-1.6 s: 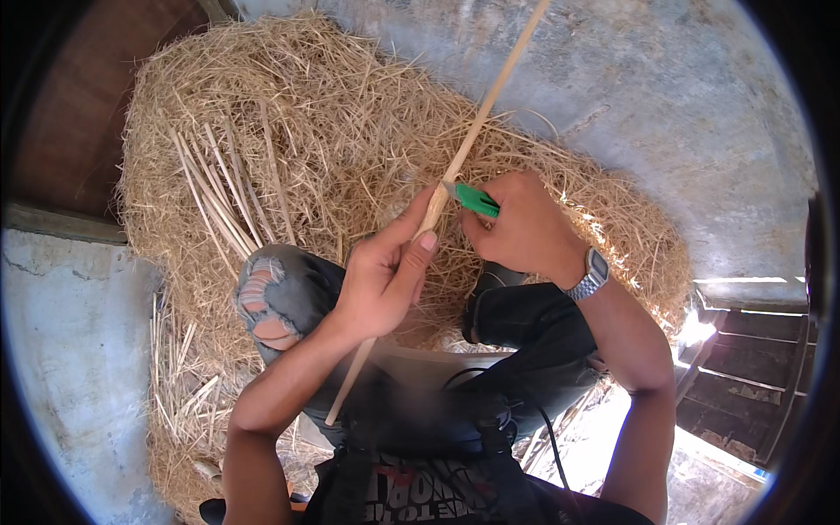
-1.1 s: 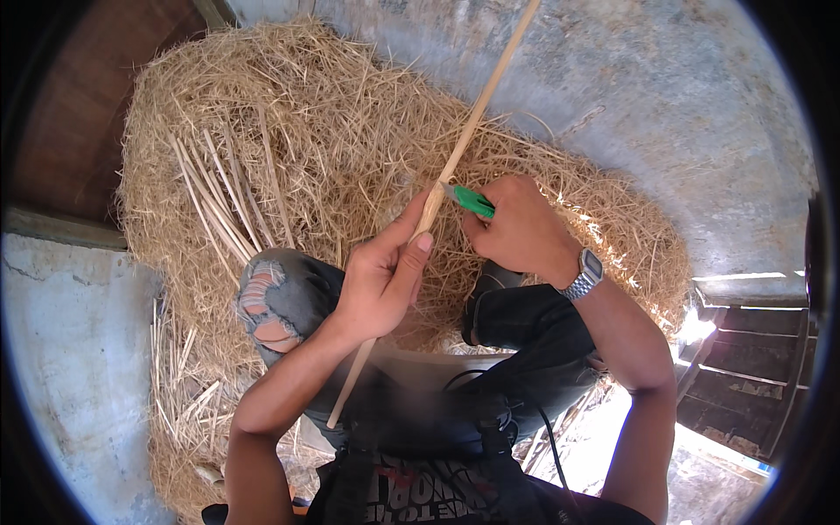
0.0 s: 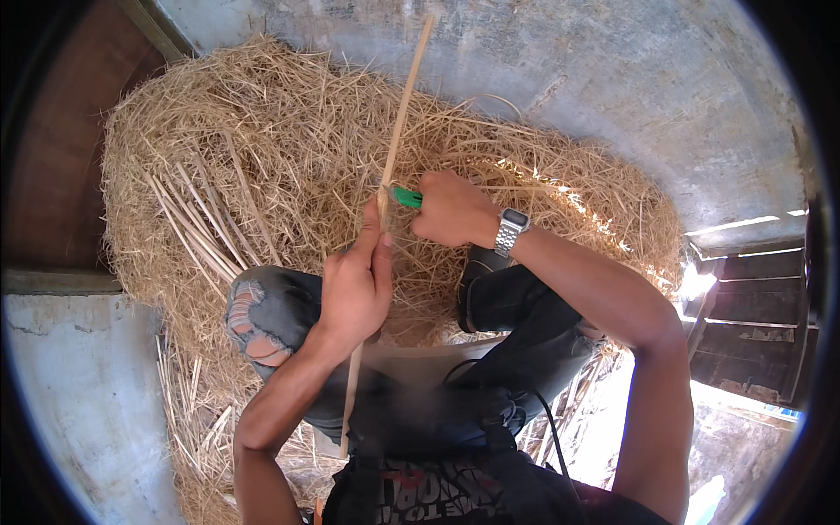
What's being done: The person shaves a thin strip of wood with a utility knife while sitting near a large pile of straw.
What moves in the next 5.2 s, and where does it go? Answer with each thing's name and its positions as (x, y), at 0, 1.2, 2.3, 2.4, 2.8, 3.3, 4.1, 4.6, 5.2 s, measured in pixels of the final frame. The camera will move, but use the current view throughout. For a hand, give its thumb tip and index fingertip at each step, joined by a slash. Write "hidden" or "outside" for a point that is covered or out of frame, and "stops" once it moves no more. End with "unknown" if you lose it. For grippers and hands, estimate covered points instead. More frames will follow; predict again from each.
thin wooden strip: (383, 199) (390, 192) (387, 190) (389, 192) (390, 200) (397, 210) (400, 209) (420, 208) (422, 228)
green utility knife: (411, 198) (446, 146) (425, 186) (424, 185) (423, 187) (556, 106) (432, 178) (509, 135) (528, 80)
left hand: (384, 241)/(370, 202) (393, 230)/(381, 190) (385, 223)/(386, 189) (386, 224)/(386, 189) (391, 235)/(387, 200) (390, 249)/(401, 215) (399, 249)/(393, 212) (409, 252)/(402, 210) (411, 269)/(406, 223)
right hand: (426, 221)/(442, 214) (401, 180)/(437, 183) (438, 204)/(454, 202) (439, 205)/(452, 203) (443, 199)/(452, 193) (546, 125)/(554, 133) (462, 186)/(472, 179) (505, 152)/(519, 158) (527, 108)/(536, 113)

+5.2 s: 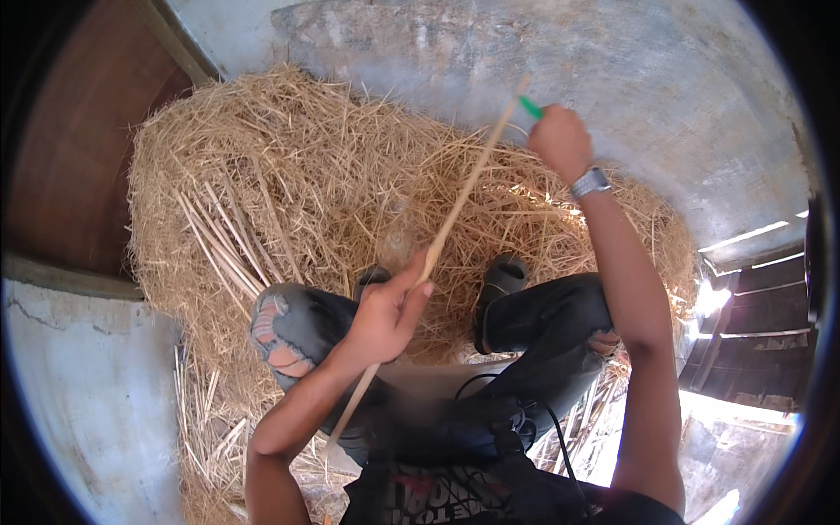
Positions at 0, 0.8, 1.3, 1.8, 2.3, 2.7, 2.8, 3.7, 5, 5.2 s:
thin wooden strip: (434, 251) (404, 225) (421, 239) (410, 236) (438, 255) (472, 306) (461, 295) (430, 249) (416, 232) (419, 238)
green utility knife: (532, 108) (440, 216) (494, 135) (447, 198) (525, 122) (591, 128) (590, 137) (498, 191) (448, 209) (470, 170)
left hand: (424, 288)/(420, 246) (408, 259)/(408, 219) (421, 276)/(423, 235) (411, 273)/(413, 234) (432, 293)/(433, 251) (446, 329)/(460, 286) (443, 325)/(457, 287) (415, 277)/(438, 260) (419, 276)/(413, 234) (419, 278)/(414, 237)
right hand: (532, 135)/(541, 139) (459, 229)/(467, 226) (504, 157)/(508, 154) (469, 215)/(472, 208) (535, 145)/(537, 140) (585, 148)/(589, 153) (580, 153)/(587, 159) (497, 196)/(465, 152) (467, 215)/(468, 207) (479, 190)/(480, 183)

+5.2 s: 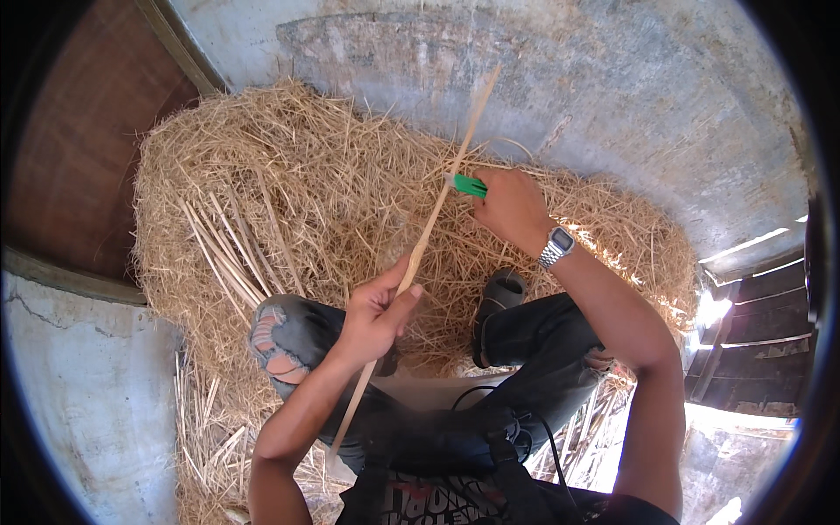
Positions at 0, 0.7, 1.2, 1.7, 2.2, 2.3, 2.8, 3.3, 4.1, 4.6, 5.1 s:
thin wooden strip: (419, 252) (443, 274) (413, 254) (417, 252) (413, 253) (417, 254) (417, 258) (424, 262) (445, 278) (440, 271) (432, 261)
green utility knife: (470, 186) (576, 144) (476, 227) (497, 180) (462, 194) (477, 177) (471, 193) (497, 168) (566, 143) (595, 147) (527, 177)
left hand: (417, 291)/(413, 250) (432, 311)/(434, 276) (415, 289)/(413, 253) (416, 290)/(413, 252) (413, 292)/(412, 253) (415, 292)/(413, 253) (416, 294)/(416, 255) (421, 300)/(420, 260) (434, 316)/(432, 278) (427, 310)/(425, 272) (418, 303)/(418, 268)
right hand: (478, 206)/(479, 199) (569, 159)/(571, 156) (484, 235)/(440, 199) (495, 187)/(485, 153) (475, 207)/(479, 202) (485, 196)/(487, 192) (482, 213)/(485, 208) (510, 182)/(510, 177) (568, 160)/(569, 156) (565, 153)/(569, 132) (520, 187)/(503, 140)

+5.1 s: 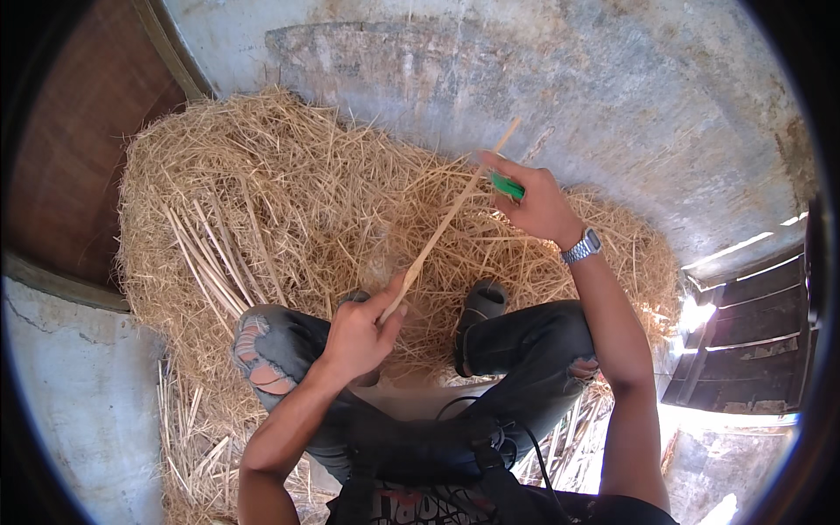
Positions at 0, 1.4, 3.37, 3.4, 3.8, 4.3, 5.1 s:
thin wooden strip: (413, 272) (412, 276) (419, 289) (418, 286) (439, 293) (152, 190) (349, 330)
green utility knife: (508, 188) (482, 229) (458, 228) (459, 230) (460, 245) (490, 215) (459, 224)
left hand: (400, 313)/(399, 279) (401, 310)/(398, 276) outside outside (413, 355)/(405, 315) (191, 208)/(197, 169) (383, 286)/(409, 267)
right hand: (501, 198)/(485, 152) (477, 246)/(444, 210) (455, 242)/(448, 232) (455, 242)/(448, 232) (468, 257)/(468, 252) (455, 238)/(445, 208) (435, 268)/(412, 221)

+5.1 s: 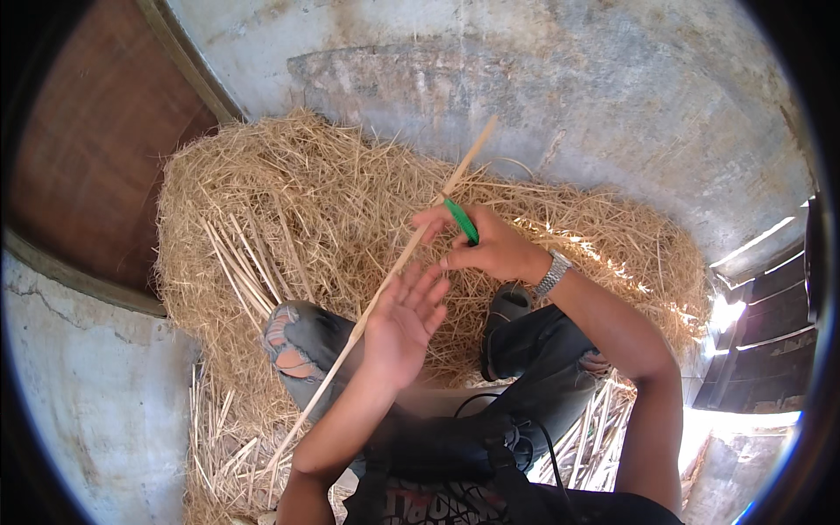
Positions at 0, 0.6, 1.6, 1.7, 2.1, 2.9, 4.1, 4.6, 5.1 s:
thin wooden strip: (366, 319) (414, 271) (409, 214) (413, 215) (413, 216) (421, 208) (446, 218) (411, 216) (426, 214)
green utility knife: (463, 222) (523, 173) (425, 254) (426, 247) (429, 237) (439, 230) (474, 182) (492, 189) (457, 209)
left hand: (396, 279)/(423, 264) (385, 344)/(396, 325) (407, 276)/(423, 274) (406, 280)/(422, 276) (408, 283)/(425, 281) (409, 285)/(430, 284) (424, 296)/(432, 289) (408, 282)/(413, 272) (416, 290)/(415, 274)
right hand: (443, 262)/(422, 221) (494, 193)/(484, 157) (450, 263)/(453, 259) (448, 260)/(452, 254) (451, 250)/(454, 244) (450, 243)/(458, 241) (446, 200)/(450, 210) (462, 207)/(474, 205) (426, 231)/(434, 231)

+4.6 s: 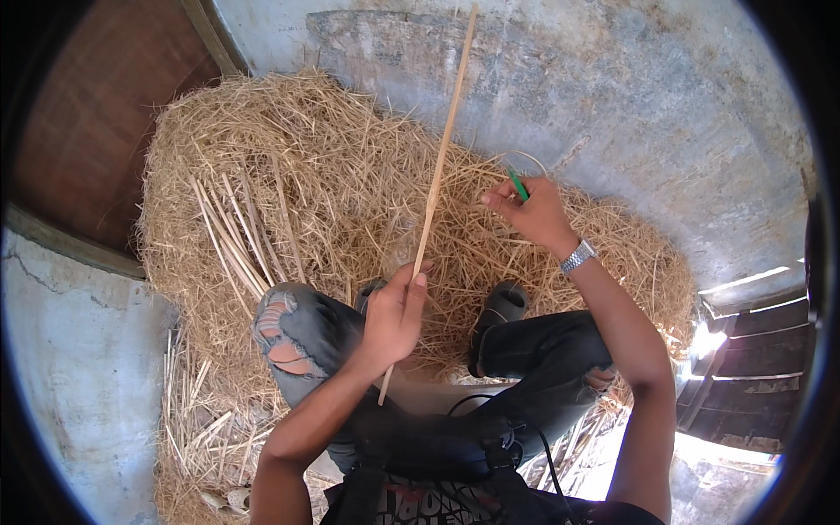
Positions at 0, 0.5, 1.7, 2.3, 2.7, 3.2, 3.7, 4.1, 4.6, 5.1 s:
thin wooden strip: (432, 203) (449, 204) (477, 211) (473, 222) (444, 239) (419, 245) (429, 260) (413, 247) (421, 261) (416, 253)
green utility knife: (520, 188) (484, 204) (515, 178) (529, 175) (499, 190) (444, 247) (480, 179) (439, 247) (455, 211) (442, 234)
left hand: (422, 277)/(425, 265) (428, 286)/(427, 267) (446, 295)/(443, 267) (438, 279)/(463, 267) (431, 272)/(451, 266) (417, 262)/(434, 262) (425, 281)/(439, 280) (414, 268)/(428, 265) (418, 281)/(434, 278) (410, 276)/(429, 273)
right hand: (486, 201)/(497, 200) (448, 224)/(454, 224) (479, 189)/(479, 191) (495, 174)/(481, 178) (458, 208)/(465, 215) (465, 262)/(465, 257) (491, 203)/(493, 201) (466, 257)/(464, 253) (478, 225)/(481, 224) (467, 243)/(470, 241)

